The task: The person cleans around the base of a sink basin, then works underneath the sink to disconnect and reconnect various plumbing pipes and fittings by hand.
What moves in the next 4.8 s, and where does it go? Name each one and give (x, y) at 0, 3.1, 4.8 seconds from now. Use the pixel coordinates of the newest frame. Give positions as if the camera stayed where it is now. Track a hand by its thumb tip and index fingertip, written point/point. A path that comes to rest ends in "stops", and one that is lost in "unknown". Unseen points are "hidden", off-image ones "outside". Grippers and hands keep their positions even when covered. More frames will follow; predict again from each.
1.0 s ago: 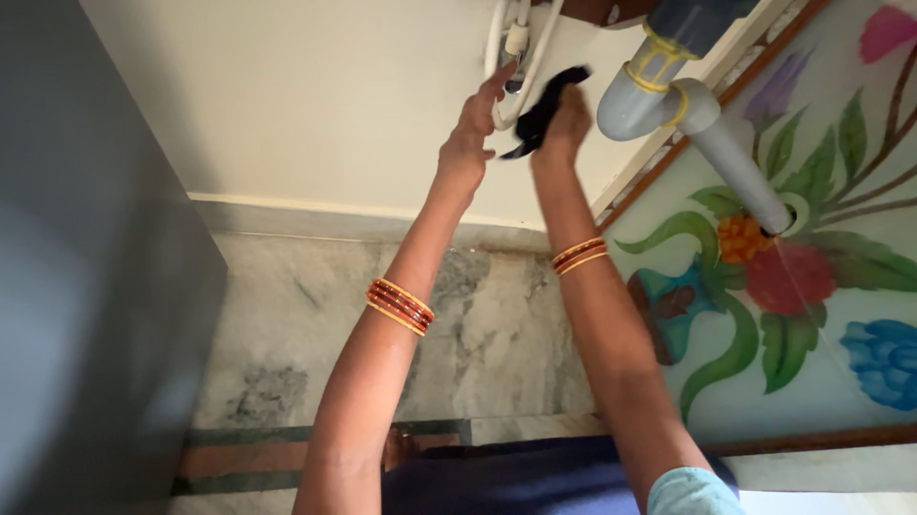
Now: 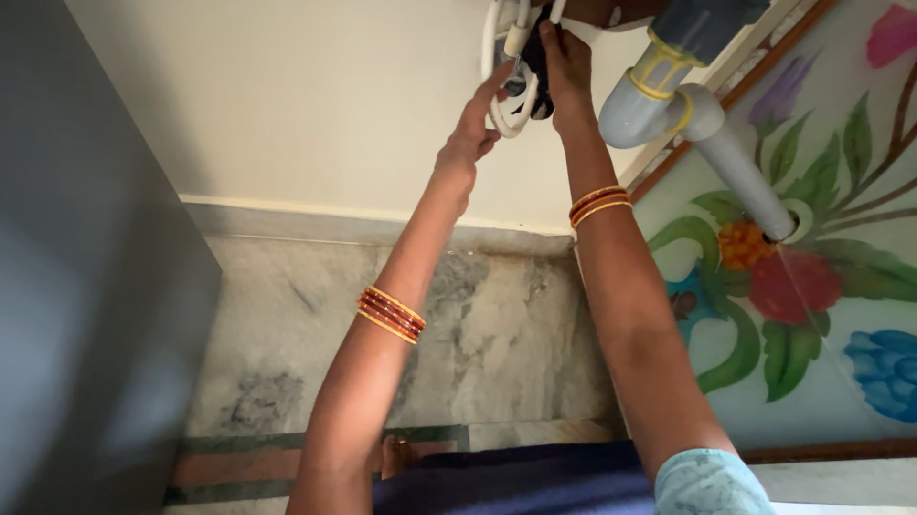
dark cleaning cloth: (537, 69) (546, 25) hidden
left hand: (488, 109)/(505, 67) (492, 103)/(503, 63) (481, 8)/(495, 1)
right hand: (547, 23)/(535, 39) outside unknown

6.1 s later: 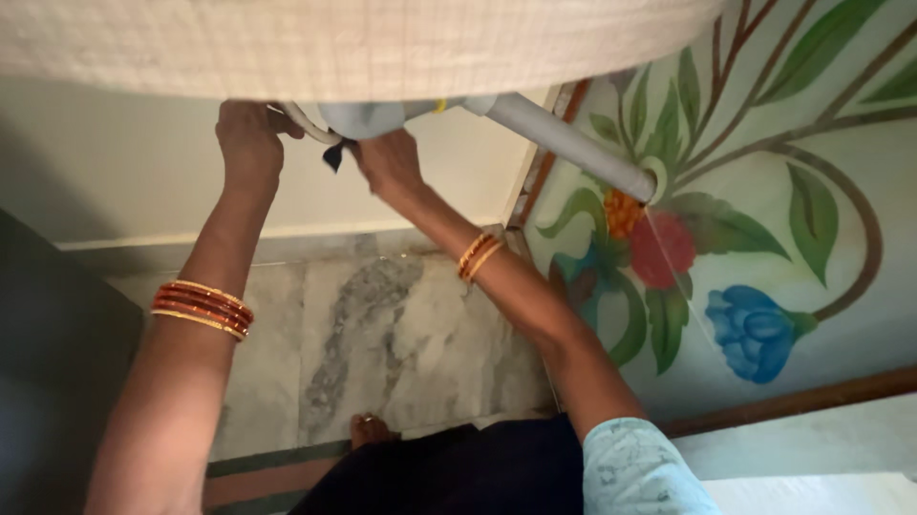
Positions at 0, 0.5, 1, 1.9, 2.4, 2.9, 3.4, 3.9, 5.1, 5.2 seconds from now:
dark cleaning cloth: (335, 153) (340, 154) (328, 167) (298, 61) (314, 15) (322, 13) (245, 61) (265, 25) (328, 7) (326, 9)
white flexible hose: (304, 122) hidden hidden (296, 83) (267, 70) (275, 56) (279, 20) (270, 70) (282, 54) (280, 49)
left hand: (262, 97)/(284, 113) (258, 100)/(256, 91) (266, 115)/(292, 110) (297, 117)/(298, 84) (260, 80)/(253, 36) (273, 95)/(271, 50) (289, 93)/(273, 62) (257, 89)/(265, 51) (282, 90)/(267, 40) (284, 89)/(263, 38)
right hand: (349, 140)/(355, 132) (347, 150)/(345, 126) (301, 141)/(308, 113) (278, 11)/(281, 22) (322, 18)/outside outside (257, 56)/(230, 50) (301, 17)/outside outside outside

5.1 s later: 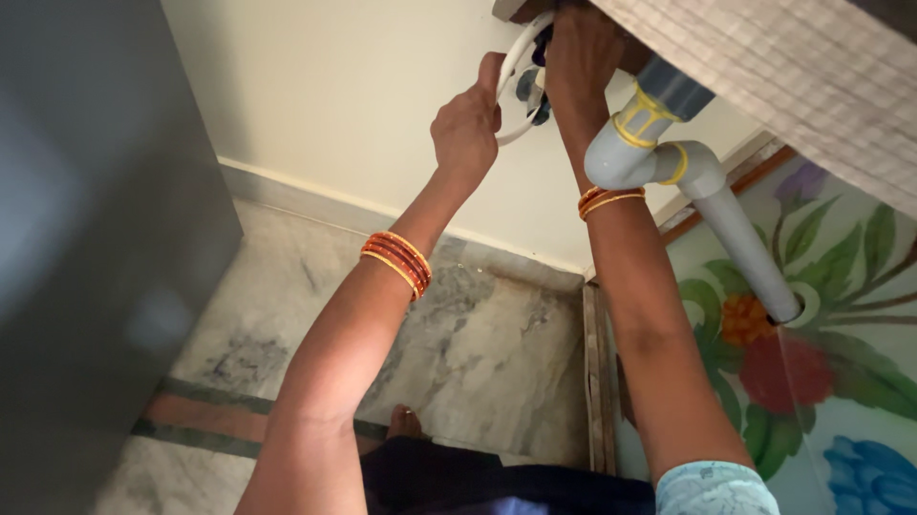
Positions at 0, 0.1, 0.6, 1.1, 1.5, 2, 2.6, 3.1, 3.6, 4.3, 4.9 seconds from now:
dark cleaning cloth: (542, 54) (539, 55) (525, 116) (548, 70) (502, 42) (515, 55) (528, 70) (508, 78) (516, 76) (517, 179) (506, 142)
white flexible hose: (503, 83) (504, 78) (501, 83) (495, 86) (491, 87) (490, 81) (491, 84) (488, 88) (486, 97) (486, 107) (495, 109)
left hand: (482, 111)/(497, 67) (484, 111)/(497, 64) (485, 118)/(492, 69) (478, 118)/(488, 67) (480, 118)/(487, 66) (475, 105)/(482, 48) (470, 108)/(479, 43) (468, 116)/(477, 40) (476, 108)/(489, 45) (469, 107)/(484, 52) (479, 102)/(509, 48)
right hand: (560, 28)/(566, 19) (559, 30)/(566, 19) (552, 52)/(556, 45) (569, 54)/(597, 23) (507, 72)/(513, 44) (513, 78)/(513, 74) (548, 48)/(559, 37) (527, 63)/(516, 25) (536, 46)/(543, 23) (527, 190)/(510, 166) (520, 133)/(526, 109)

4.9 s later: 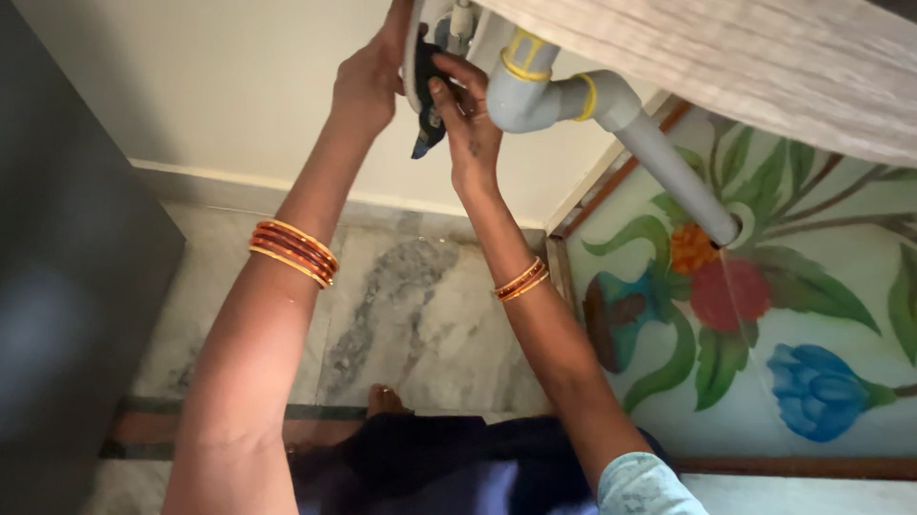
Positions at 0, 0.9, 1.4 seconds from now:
dark cleaning cloth: (428, 94) (435, 60) (441, 104)
left hand: (391, 55)/outside (432, 55)/(444, 20) (398, 59)/(435, 7)
right hand: (440, 82)/(443, 56) (414, 96)/(435, 73) (451, 112)/(451, 86)

